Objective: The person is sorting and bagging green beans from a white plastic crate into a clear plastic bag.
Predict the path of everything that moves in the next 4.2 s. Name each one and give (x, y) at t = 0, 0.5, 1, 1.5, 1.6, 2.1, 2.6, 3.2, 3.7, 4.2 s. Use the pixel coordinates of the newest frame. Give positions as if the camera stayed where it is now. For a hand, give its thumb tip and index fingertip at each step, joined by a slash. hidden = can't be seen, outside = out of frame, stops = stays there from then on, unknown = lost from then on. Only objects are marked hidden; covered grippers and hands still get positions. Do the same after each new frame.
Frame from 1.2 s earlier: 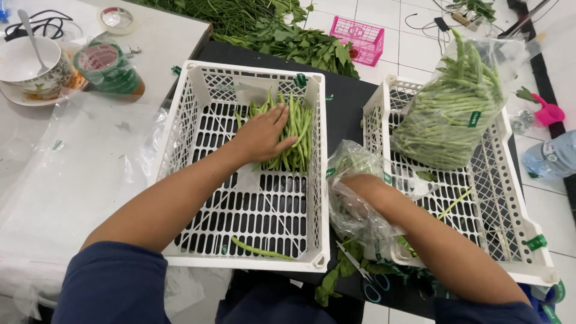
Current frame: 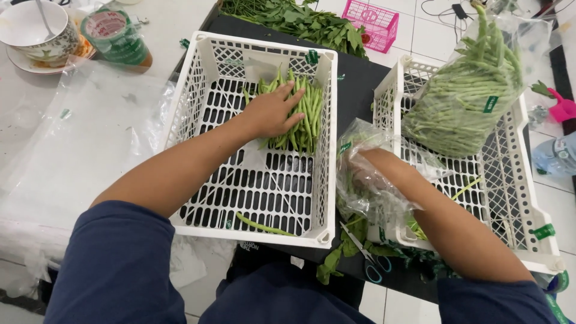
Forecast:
small bunch of green beans: hidden hidden hidden hidden hidden hidden (422, 135) (426, 81) (386, 102) (372, 88)
left hand: (306, 114)/(305, 89) (307, 115)/(306, 89) (307, 124)/(301, 88) (284, 161)/(301, 85) (281, 165)/(302, 86) (289, 157)/(307, 88) (310, 141)/(317, 95) (328, 108)/(340, 80) (322, 105)/(338, 100) (322, 105)/(339, 95)
right hand: (360, 168)/(363, 159) (351, 172)/(358, 164) (350, 163)/(361, 156) (350, 149)/(351, 144) (352, 147)/(353, 150) (364, 158)/(352, 158) (427, 135)/(409, 147) (422, 85)/(419, 78) (367, 106)/(370, 85) (360, 109)/(377, 73)

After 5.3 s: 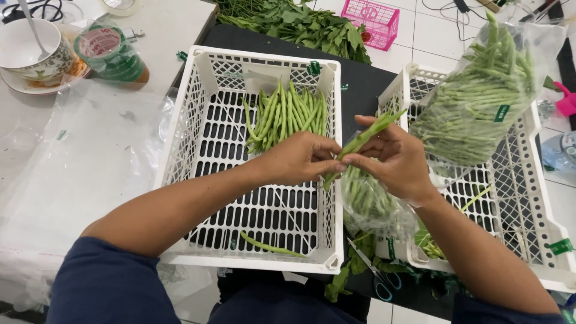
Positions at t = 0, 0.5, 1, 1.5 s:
small bunch of green beans: (362, 142) (340, 121) (303, 102) (295, 106)
left hand: (340, 169)/(342, 164) (331, 147)/(335, 151) (303, 119)/(301, 129) (293, 121)/(285, 133)
right hand: (346, 165)/(358, 119) (403, 151)/(397, 156) (396, 208)/(373, 192) (409, 177)/(405, 144)

